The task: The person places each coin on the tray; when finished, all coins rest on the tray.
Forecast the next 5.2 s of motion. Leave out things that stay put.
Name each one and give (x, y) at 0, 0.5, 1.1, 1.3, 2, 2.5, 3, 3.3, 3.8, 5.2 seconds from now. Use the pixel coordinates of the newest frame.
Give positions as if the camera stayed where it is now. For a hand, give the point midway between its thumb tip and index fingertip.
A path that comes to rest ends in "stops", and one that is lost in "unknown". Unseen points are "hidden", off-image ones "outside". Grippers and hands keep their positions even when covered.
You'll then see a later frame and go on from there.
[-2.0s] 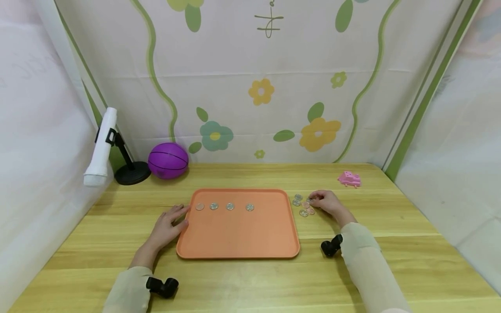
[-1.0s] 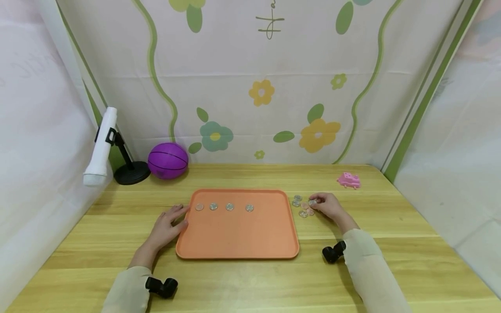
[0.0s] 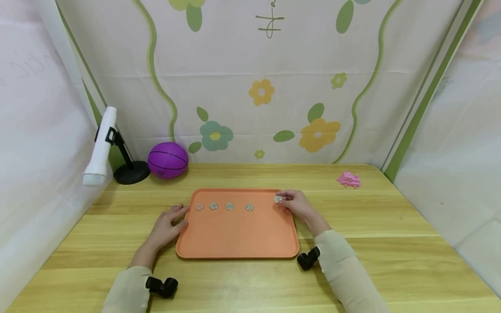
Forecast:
silver coin: (278, 199) (269, 205) stops
copper coin: (310, 211) (310, 211) (310, 211) (310, 211) (310, 211) (310, 211) (310, 211) (310, 211) (310, 210) (304, 200)
right hand: (277, 199) (266, 204) (267, 207) (270, 206) (288, 194) (306, 197) (314, 206) (312, 210) (311, 212) (303, 200)

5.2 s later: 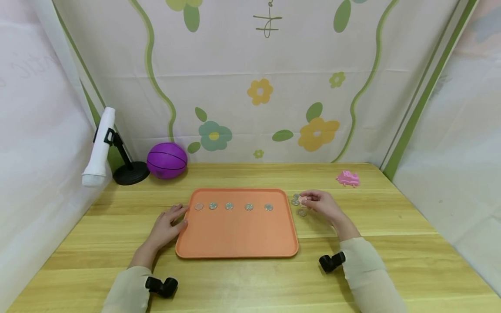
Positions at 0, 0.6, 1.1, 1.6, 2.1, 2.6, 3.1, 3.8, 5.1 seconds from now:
copper coin: (303, 199) (250, 194) (212, 209) (194, 227) (193, 231) stops
right hand: (302, 199) (250, 193) (211, 210) (192, 226) (190, 231) (195, 224) (227, 204) (283, 194) (302, 212)

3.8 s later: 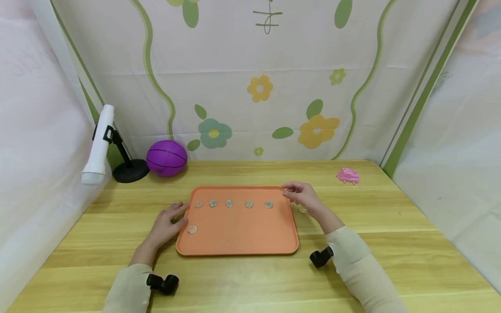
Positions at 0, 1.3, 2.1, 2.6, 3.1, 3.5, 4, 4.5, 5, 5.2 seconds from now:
gold coin: (302, 210) (302, 210) (303, 209) (293, 198) (252, 198) (220, 210) (212, 223) (209, 227) stops
right hand: (283, 191) (302, 210) (303, 211) (293, 199) (252, 198) (219, 211) (209, 224) (206, 228) (212, 222) (226, 212)

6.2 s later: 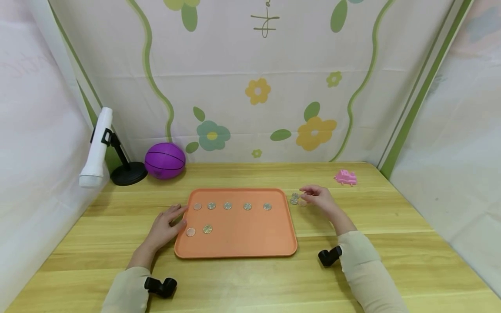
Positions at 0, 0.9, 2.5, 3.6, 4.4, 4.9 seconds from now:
copper coin: (303, 203) (303, 203) (304, 202) (236, 206) (225, 225) (224, 229)
right hand: (302, 194) (302, 202) (303, 202) (235, 207) (223, 226) (222, 230)

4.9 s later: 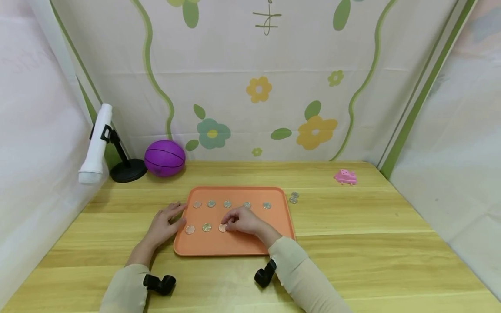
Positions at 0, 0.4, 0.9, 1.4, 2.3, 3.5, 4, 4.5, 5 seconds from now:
silver coin: (294, 200) (294, 200) (294, 200) (294, 200) (293, 199) (294, 201) (294, 201) (287, 196) (267, 195)
right hand: (222, 228) (227, 221) (265, 197) (295, 190) (294, 199) (293, 203) (293, 201) (287, 196) (267, 196)

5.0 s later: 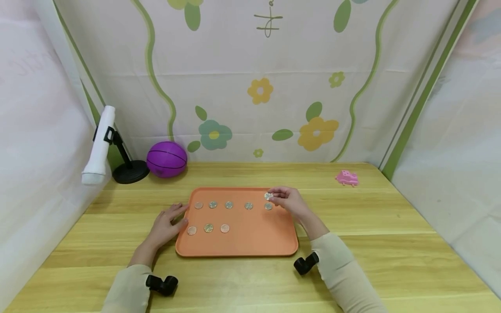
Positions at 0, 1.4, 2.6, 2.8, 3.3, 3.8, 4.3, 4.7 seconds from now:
silver coin: (268, 196) (247, 225) stops
right hand: (268, 197) (245, 225) (258, 211) (269, 202) (297, 185) (302, 189) (300, 194) (299, 195)

